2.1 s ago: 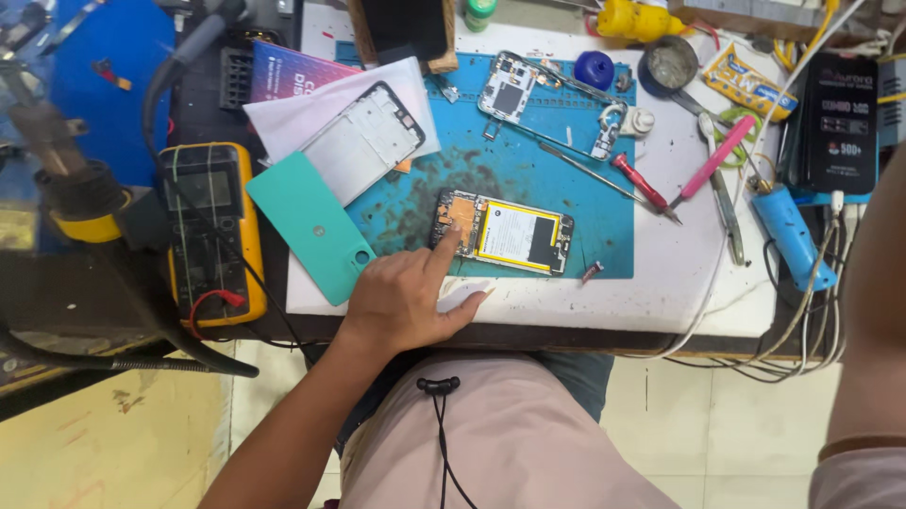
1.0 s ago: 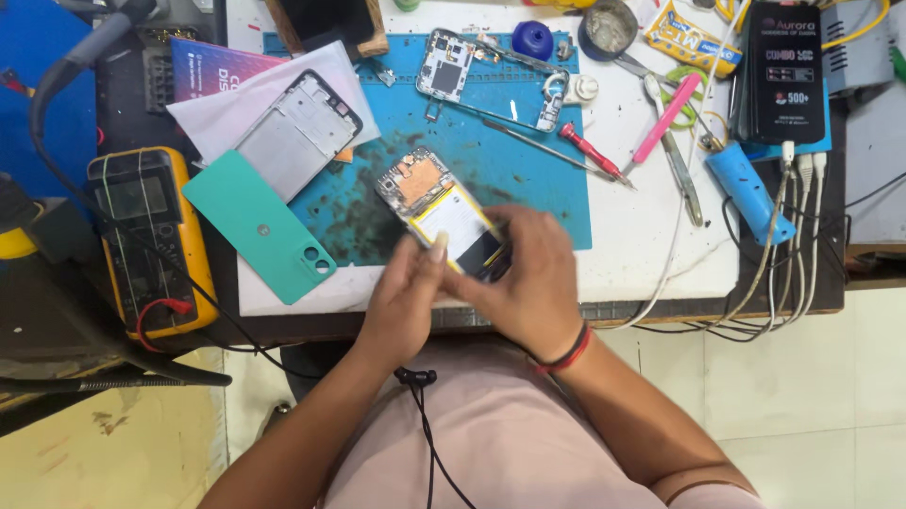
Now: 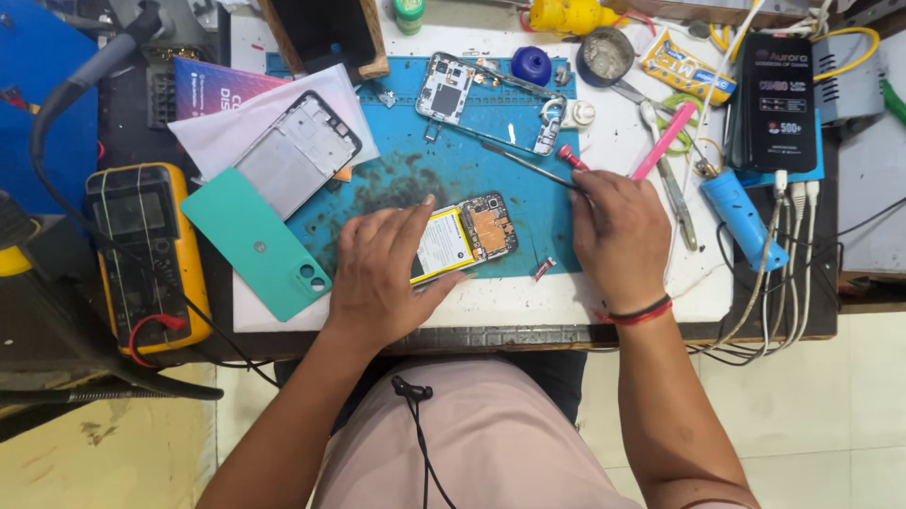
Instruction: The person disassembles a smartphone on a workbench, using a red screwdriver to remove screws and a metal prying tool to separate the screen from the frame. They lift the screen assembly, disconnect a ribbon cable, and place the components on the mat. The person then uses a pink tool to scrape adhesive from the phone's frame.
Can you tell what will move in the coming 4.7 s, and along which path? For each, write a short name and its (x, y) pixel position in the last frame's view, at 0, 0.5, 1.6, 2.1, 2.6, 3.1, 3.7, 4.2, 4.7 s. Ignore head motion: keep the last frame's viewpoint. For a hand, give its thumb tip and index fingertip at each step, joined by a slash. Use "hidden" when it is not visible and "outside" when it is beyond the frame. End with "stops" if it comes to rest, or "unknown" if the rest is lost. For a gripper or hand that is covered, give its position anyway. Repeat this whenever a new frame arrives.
red precision screwdriver: (579, 167) (592, 164) (663, 182) (668, 206) (584, 248) (542, 275) (514, 242) (508, 236) (497, 258)
left hand: (460, 280)/(426, 202) (461, 277)/(428, 201) (460, 277)/(429, 202) (461, 275)/(443, 227) (464, 275)/(477, 254) (472, 291)/(466, 283) (470, 271)/(455, 244) stops
right hand: (577, 195)/(575, 178) (593, 179)/(599, 168) (650, 185)/(652, 189) (663, 208)/(673, 197) (568, 250)/(597, 231) (535, 278)/(560, 262) (503, 260)/(485, 243) (506, 255)/(482, 242) (486, 277)/(473, 244)

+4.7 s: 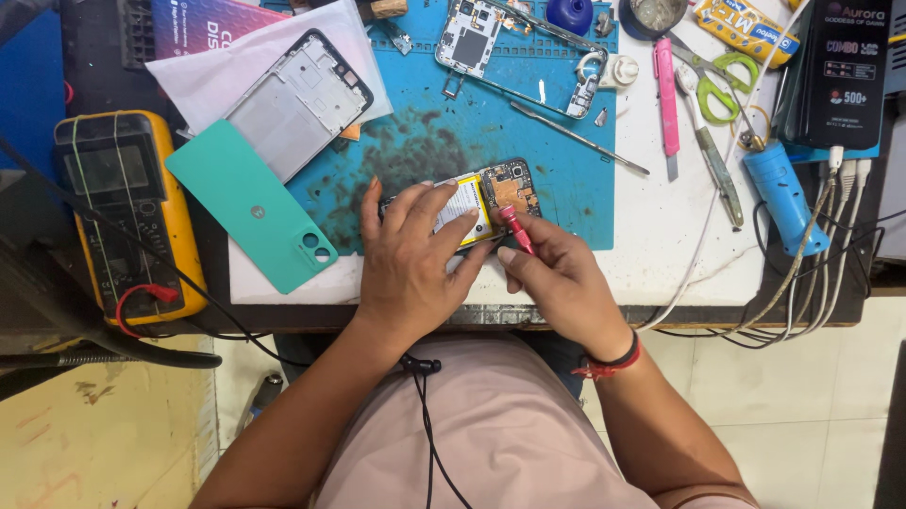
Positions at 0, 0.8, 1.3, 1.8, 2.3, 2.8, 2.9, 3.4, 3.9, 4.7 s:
red precision screwdriver: (520, 233) (677, 148) (632, 141) stops
pink utility knife: (667, 103) (667, 103) (670, 97) (628, 201) (625, 209) (611, 168) (614, 165) (616, 155) (614, 151) (603, 130)
left hand: (486, 250)/(474, 215) (490, 247)/(492, 214) (491, 247)/(491, 214) (489, 250)/(470, 180) (479, 258)/(469, 185) (476, 256)/(466, 201) (476, 257)/(465, 205) (476, 258)/(464, 215) (478, 260)/(464, 219) (480, 260)/(460, 226)
right hand: (507, 254)/(493, 216) (659, 166)/(670, 154) (672, 133)/(685, 110) (586, 210)/(596, 198) (568, 203)/(565, 183) (552, 189)/(544, 167) (553, 189)/(546, 169) (555, 184)/(550, 166) (558, 173)/(553, 161) (555, 156)/(546, 155)

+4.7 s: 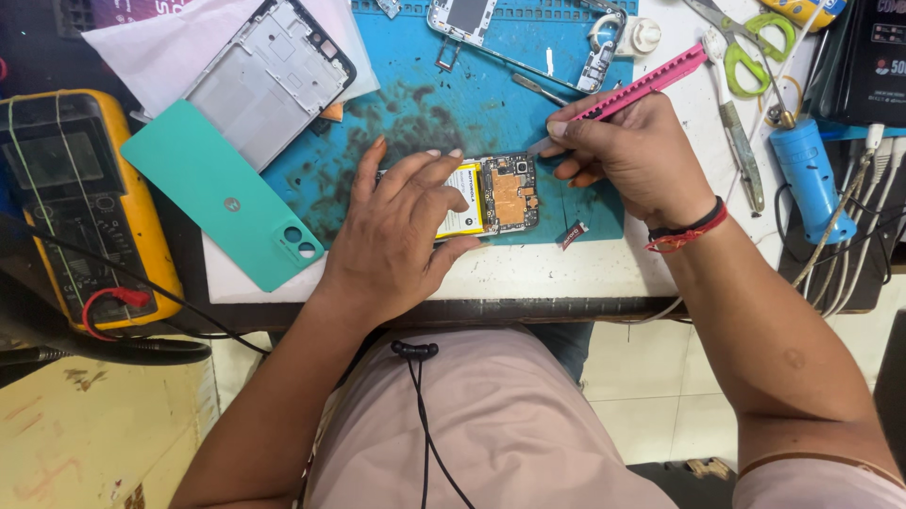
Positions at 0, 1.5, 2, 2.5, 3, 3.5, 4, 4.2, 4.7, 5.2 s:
opened smartphone with yellow-edged battery: (456, 198) (456, 199) (461, 199) (464, 198) (464, 198) (463, 196) (463, 198) (462, 198) (460, 198) (484, 204)
pink utility knife: (626, 96) (596, 270) (574, 292) (577, 295) (572, 295) (570, 295) (598, 311) (533, 281) (610, 287) (578, 264)
left hand: (476, 245)/(454, 208) (477, 247)/(479, 226) (480, 246)/(461, 183) (483, 244)/(458, 193) (485, 245)/(453, 206) (484, 243)/(452, 210) (483, 243)/(451, 210) (482, 245)/(453, 211) (467, 253)/(449, 171) (498, 290)/(441, 193)
right hand: (566, 125)/(556, 122) (534, 240)/(548, 222) (527, 257)/(538, 237) (526, 260)/(539, 239) (527, 255)/(539, 236) (523, 256)/(534, 234) (546, 256)/(551, 226) (515, 249)/(504, 218) (581, 249)/(602, 214) (542, 215)/(555, 185)

